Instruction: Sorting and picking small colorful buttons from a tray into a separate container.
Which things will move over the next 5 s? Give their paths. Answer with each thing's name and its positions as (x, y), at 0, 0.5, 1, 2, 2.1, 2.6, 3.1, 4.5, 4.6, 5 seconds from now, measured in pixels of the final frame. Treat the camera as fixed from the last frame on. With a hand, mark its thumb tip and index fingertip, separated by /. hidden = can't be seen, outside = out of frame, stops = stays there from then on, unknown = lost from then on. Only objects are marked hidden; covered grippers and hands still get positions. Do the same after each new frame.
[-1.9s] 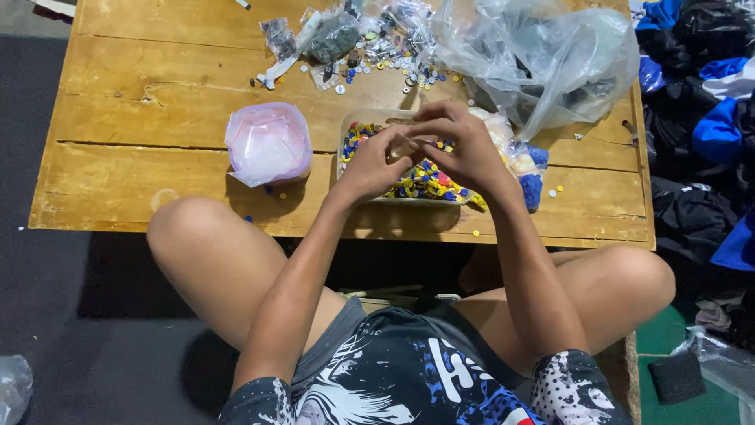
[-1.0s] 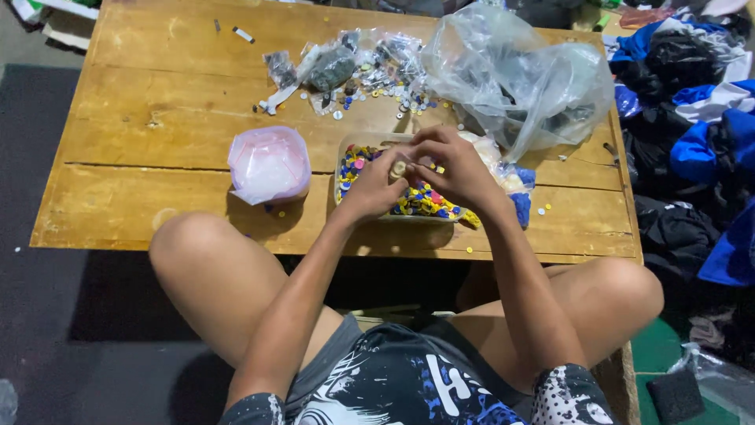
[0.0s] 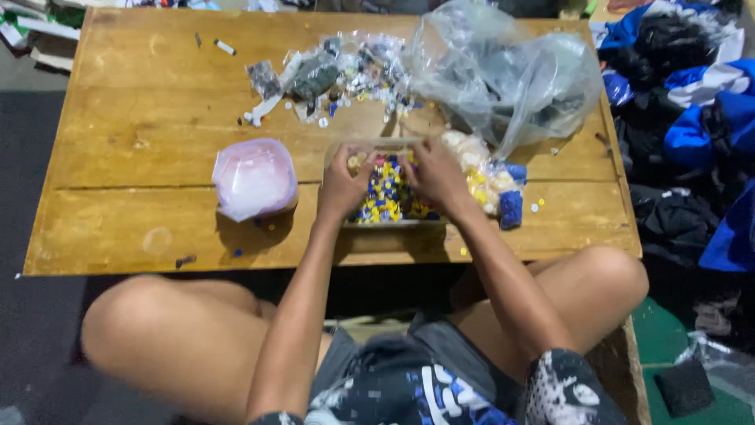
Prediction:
small clear bag of cream buttons: (356, 162) (353, 163) (348, 164) (369, 171) (355, 161) (343, 162) stops
left hand: (380, 156)/(369, 151) (377, 155)/(365, 150) (373, 158)/(362, 157) (390, 174)/(381, 166) (371, 158)/(367, 158) (355, 155)/(351, 159) (361, 157)/(358, 165) (356, 157)/(354, 158) (354, 157)/(354, 163) (359, 156)/(356, 165)
right hand: (402, 166)/(406, 150) (396, 202)/(387, 194) (382, 167)/(377, 159) (403, 157)/(398, 150) (413, 151)/(409, 146) (379, 185)/(378, 179) (398, 169)/(407, 167) (398, 175)/(392, 160) (395, 173)/(397, 158) (409, 176)/(400, 158)

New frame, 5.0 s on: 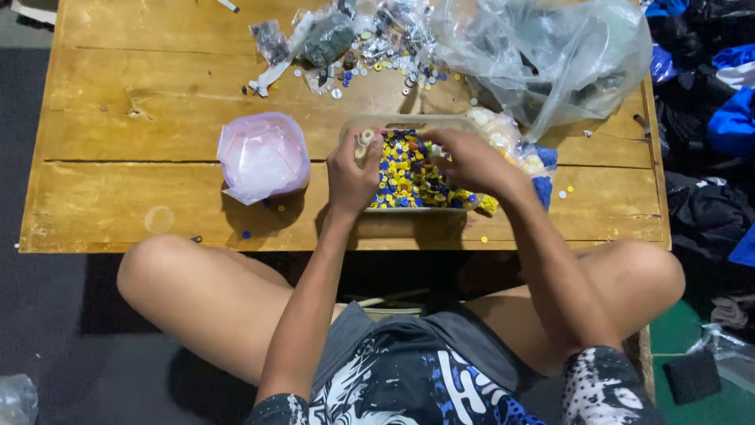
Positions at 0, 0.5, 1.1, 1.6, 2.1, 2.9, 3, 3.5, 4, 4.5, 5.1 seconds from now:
small clear bag of cream buttons: (365, 142) (365, 141) (363, 144) (376, 151) (395, 172) (392, 164) (392, 162) (393, 158) (396, 156) (394, 149) (371, 151)
left hand: (381, 137)/(376, 147) (380, 139)/(375, 146) (378, 139)/(373, 146) (402, 153)/(387, 152) (398, 191)/(403, 164) (394, 186)/(395, 162) (391, 188)/(396, 162) (395, 176)/(408, 145) (414, 168)/(411, 139) (396, 162)/(402, 145) (397, 147)/(382, 140)
right hand: (432, 160)/(422, 138) (436, 185)/(421, 166) (425, 177)/(413, 167) (430, 150)/(416, 141) (403, 156)/(388, 134) (404, 167)/(407, 152) (401, 176)/(402, 161) (411, 166)/(403, 156) (416, 155)/(413, 144) (413, 150)/(410, 141) (412, 191)/(401, 167)

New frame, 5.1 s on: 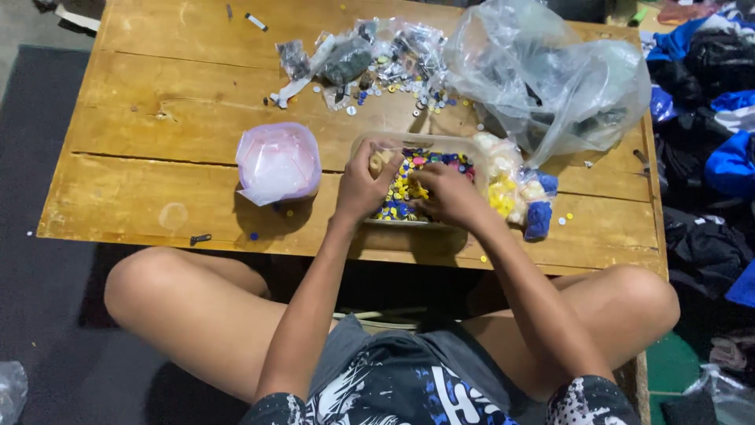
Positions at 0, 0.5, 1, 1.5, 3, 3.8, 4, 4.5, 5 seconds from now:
small clear bag of cream buttons: (380, 161) (379, 155) (378, 159) (382, 157) (407, 172) (395, 168) (398, 167) (402, 173) (407, 180)
left hand: (405, 158)/(391, 151) (398, 149)/(390, 155) (396, 153)/(390, 159) (407, 158)/(390, 151) (407, 184)/(406, 171) (412, 178)/(406, 158) (409, 174)/(408, 160) (410, 183)/(410, 168) (421, 192)/(414, 176)
right hand: (417, 202)/(407, 179) (442, 170)/(441, 160) (449, 179)/(446, 166) (450, 169)/(447, 162) (433, 162)/(429, 150) (438, 165)/(434, 153) (446, 200)/(441, 194) (439, 193)/(435, 179) (434, 169)/(428, 155)

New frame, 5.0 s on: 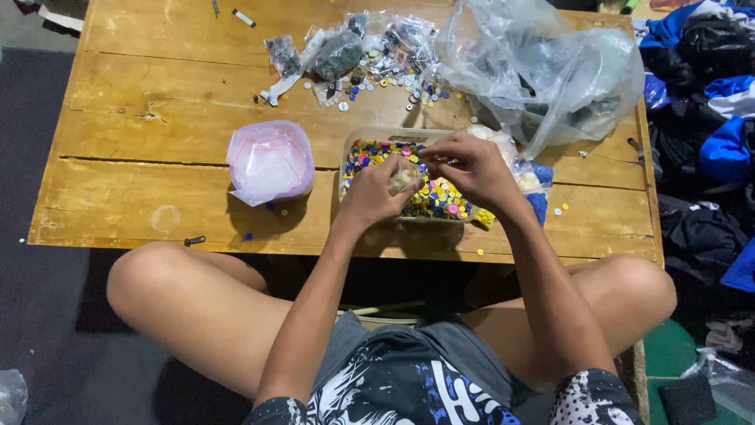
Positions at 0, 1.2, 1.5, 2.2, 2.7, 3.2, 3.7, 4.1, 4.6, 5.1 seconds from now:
small clear bag of cream buttons: (403, 178) (398, 182) (397, 181) (399, 172) (403, 165) (398, 161) (377, 158) (375, 163) (380, 166) (394, 172)
left hand: (417, 190)/(410, 174) (406, 195)/(407, 172) (402, 197)/(411, 173) (399, 181)/(413, 161) (410, 177)/(409, 159) (409, 176)/(408, 159) (389, 155)/(389, 154) (396, 157)/(387, 157) (398, 157)/(392, 161) (412, 177)/(403, 168)
right hand: (430, 166)/(424, 152) (409, 184)/(401, 167) (406, 186)/(395, 174) (412, 175)/(403, 161) (422, 165)/(419, 162) (426, 157)/(417, 145) (411, 200)/(407, 193) (450, 164)/(438, 150) (435, 184)/(432, 178) (443, 156)/(437, 150)

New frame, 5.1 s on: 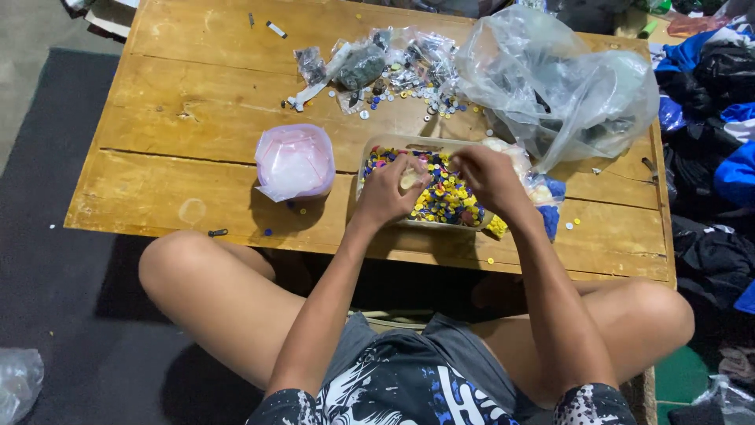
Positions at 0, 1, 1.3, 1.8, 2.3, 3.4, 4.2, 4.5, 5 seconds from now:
small clear bag of cream buttons: (412, 176) (414, 185) (414, 186) (416, 178) (418, 171) (384, 156) (379, 163) (374, 163) (367, 161)
left hand: (428, 181)/(420, 173) (421, 194)/(413, 185) (420, 196)/(416, 182) (416, 189)/(419, 175) (425, 191)/(428, 164) (401, 153)/(392, 147) (396, 152)/(390, 152) (391, 151)/(386, 153) (379, 148)/(378, 150)
right hand: (458, 164)/(453, 158) (423, 192)/(416, 180) (418, 195)/(411, 180) (432, 181)/(428, 175) (435, 172)/(432, 168) (425, 195)/(421, 187) (422, 200)/(415, 189) (419, 186)/(412, 172) (428, 203)/(427, 202)

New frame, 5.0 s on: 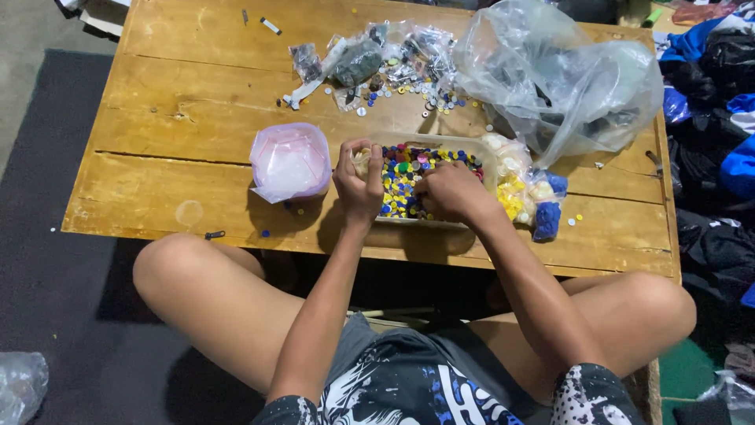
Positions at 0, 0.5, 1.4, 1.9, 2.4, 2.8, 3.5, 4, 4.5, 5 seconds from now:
small clear bag of cream buttons: (362, 161) (360, 162) (359, 164) (376, 164) (391, 180) (398, 183) (406, 179) (373, 167) (362, 165) (368, 165)
left hand: (374, 147)/(373, 149) (372, 146)/(368, 148) (372, 150)/(368, 151) (391, 153)/(386, 154) (408, 175)/(403, 173) (413, 184)/(408, 175) (417, 177)/(410, 179) (386, 160)/(387, 159) (377, 151)/(381, 159) (383, 155)/(390, 159)
right hand: (426, 201)/(426, 200) (405, 173)/(391, 161) (380, 165)/(385, 163) (413, 187)/(416, 179) (437, 194)/(429, 168) (440, 179)/(436, 168) (433, 159)/(430, 153) (416, 181)/(418, 176) (436, 186)/(433, 177) (435, 200)/(427, 194)

